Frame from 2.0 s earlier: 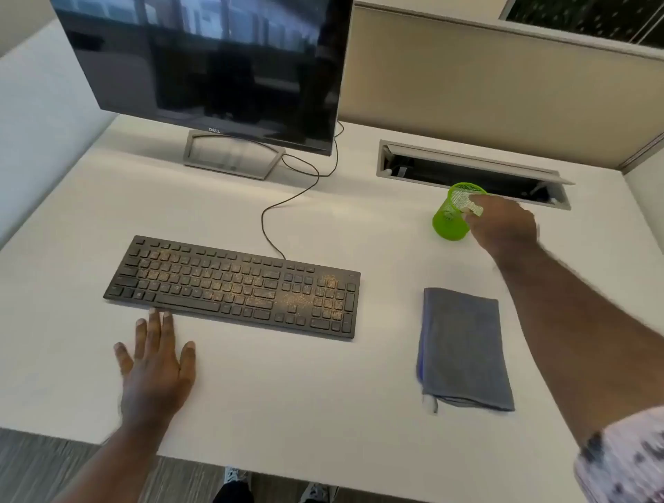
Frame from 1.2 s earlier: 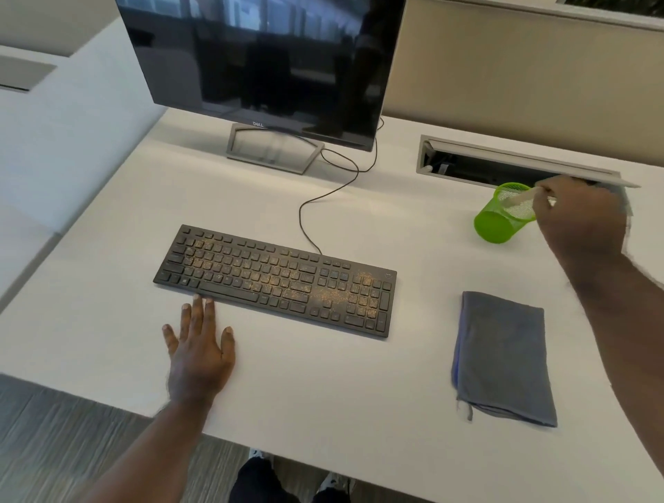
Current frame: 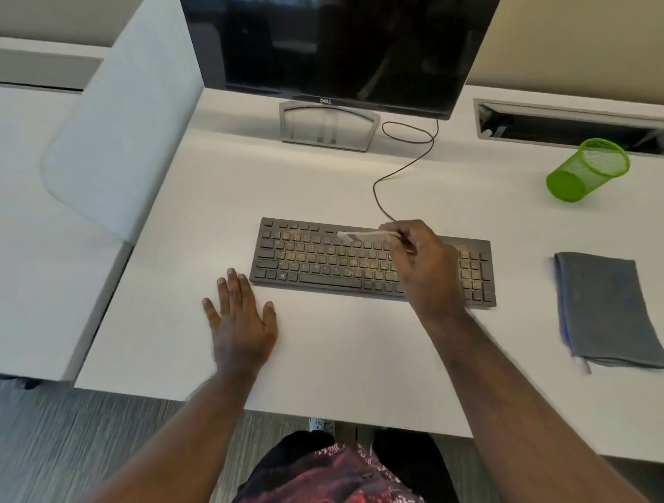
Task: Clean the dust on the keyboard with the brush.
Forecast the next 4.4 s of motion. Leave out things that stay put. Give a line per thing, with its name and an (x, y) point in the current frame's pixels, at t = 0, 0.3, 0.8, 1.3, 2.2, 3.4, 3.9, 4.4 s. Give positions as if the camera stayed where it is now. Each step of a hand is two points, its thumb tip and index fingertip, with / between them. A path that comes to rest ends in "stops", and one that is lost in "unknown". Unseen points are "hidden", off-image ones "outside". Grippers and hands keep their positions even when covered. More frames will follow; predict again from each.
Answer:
small wooden-handled paintbrush: (375, 235) (347, 226) (306, 218) (308, 217) (285, 205) (292, 212) (301, 204) (288, 207)
right hand: (393, 236)/(388, 228) (356, 221)/(352, 215) (311, 211)/(304, 205) (312, 207)/(305, 201) (289, 200)/(285, 194) (302, 206)/(296, 200) (309, 198)/(303, 193) (293, 205)/(288, 201)

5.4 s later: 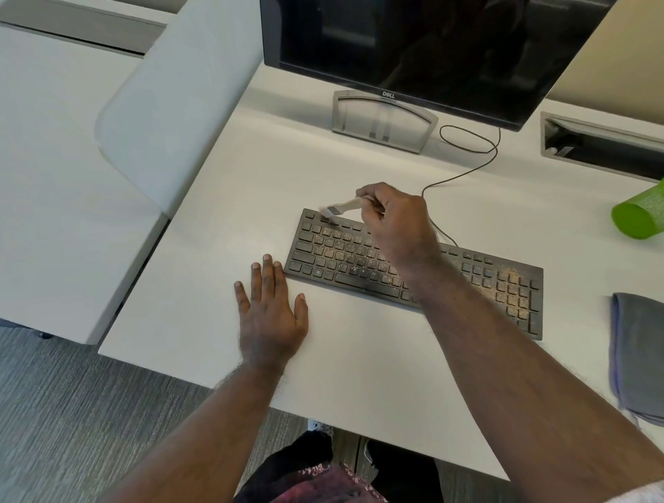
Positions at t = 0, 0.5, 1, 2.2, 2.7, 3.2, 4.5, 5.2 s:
small wooden-handled paintbrush: (352, 204) (356, 212) (349, 217) (405, 223) (436, 235) (436, 221) (453, 231) (466, 233)
right hand: (365, 199)/(360, 194) (368, 204)/(363, 198) (363, 208)/(358, 201) (420, 214)/(413, 207) (445, 228)/(438, 221) (448, 215)/(437, 208) (472, 226)/(460, 221) (483, 228)/(473, 224)

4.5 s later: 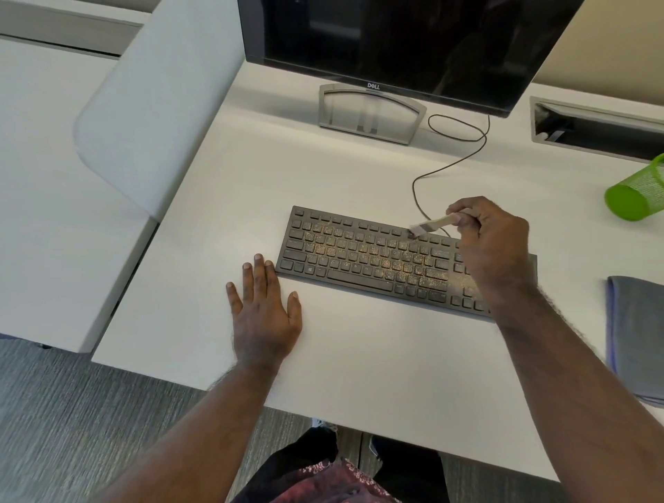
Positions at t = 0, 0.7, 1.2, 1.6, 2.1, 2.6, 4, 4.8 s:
small wooden-handled paintbrush: (443, 222) (456, 223) (441, 225) (445, 230) (441, 232) (448, 237) (462, 220) (437, 231)
right hand: (461, 215)/(450, 211) (472, 217)/(463, 213) (461, 221)/(453, 216) (467, 226)/(456, 221) (466, 228)/(454, 223) (470, 232)/(457, 227) (482, 213)/(471, 209) (457, 221)/(446, 216)

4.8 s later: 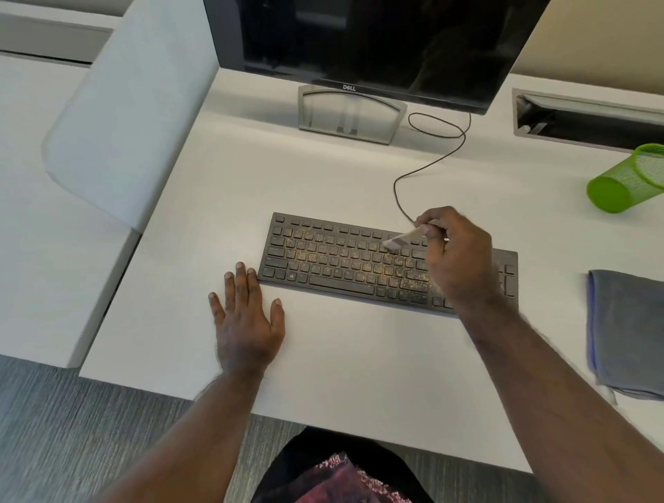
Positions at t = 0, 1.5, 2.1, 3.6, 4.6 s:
small wooden-handled paintbrush: (413, 235) (297, 202) (282, 204) (322, 201) (319, 214)
right hand: (432, 225)/(420, 220) (310, 193)/(300, 189) (295, 198)/(284, 192) (332, 194)/(324, 191) (330, 202)/(322, 201)

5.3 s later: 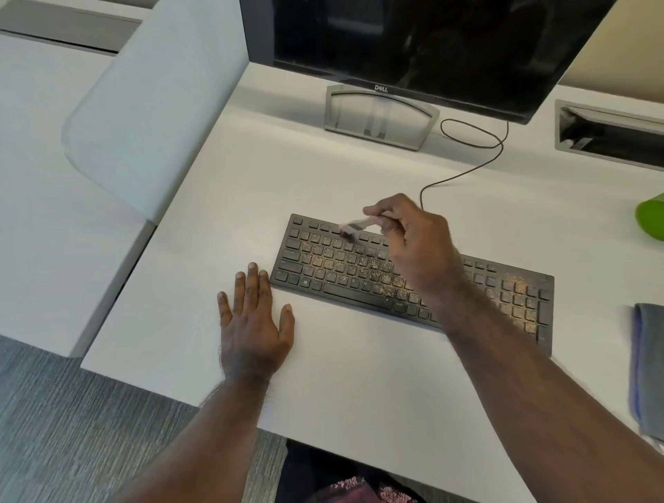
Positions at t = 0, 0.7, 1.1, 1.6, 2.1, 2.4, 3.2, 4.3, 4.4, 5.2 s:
small wooden-handled paintbrush: (368, 222) (358, 207) (344, 220) (344, 208) (322, 215) (314, 207) (329, 202) (473, 260) (495, 265) (536, 277)
right hand: (381, 218)/(373, 212) (369, 201)/(362, 197) (360, 210)/(351, 208) (350, 203)/(344, 198) (334, 207)/(325, 203) (326, 200)/(319, 195) (342, 189)/(333, 186) (493, 255)/(482, 252) (517, 261)/(505, 257) (559, 275)/(545, 270)

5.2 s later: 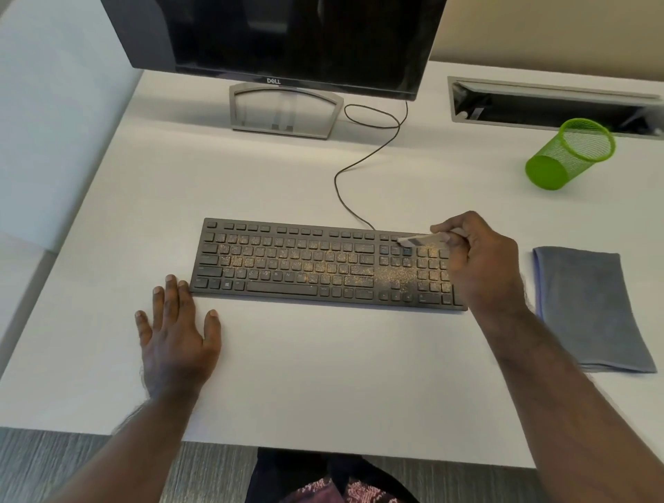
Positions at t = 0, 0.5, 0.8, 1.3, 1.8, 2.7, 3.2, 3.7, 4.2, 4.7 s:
small wooden-handled paintbrush: (434, 239) (362, 223) (365, 215) (404, 219) (406, 235) (468, 236) (484, 231) (494, 226) (457, 234) (474, 223)
right hand: (452, 233)/(439, 230) (376, 216)/(367, 214) (378, 208)/(369, 206) (420, 206)/(410, 203) (424, 228)/(415, 225) (488, 227)/(477, 225) (505, 224)/(496, 222) (517, 220)/(507, 217) (482, 224)/(473, 218) (495, 214)/(485, 209)

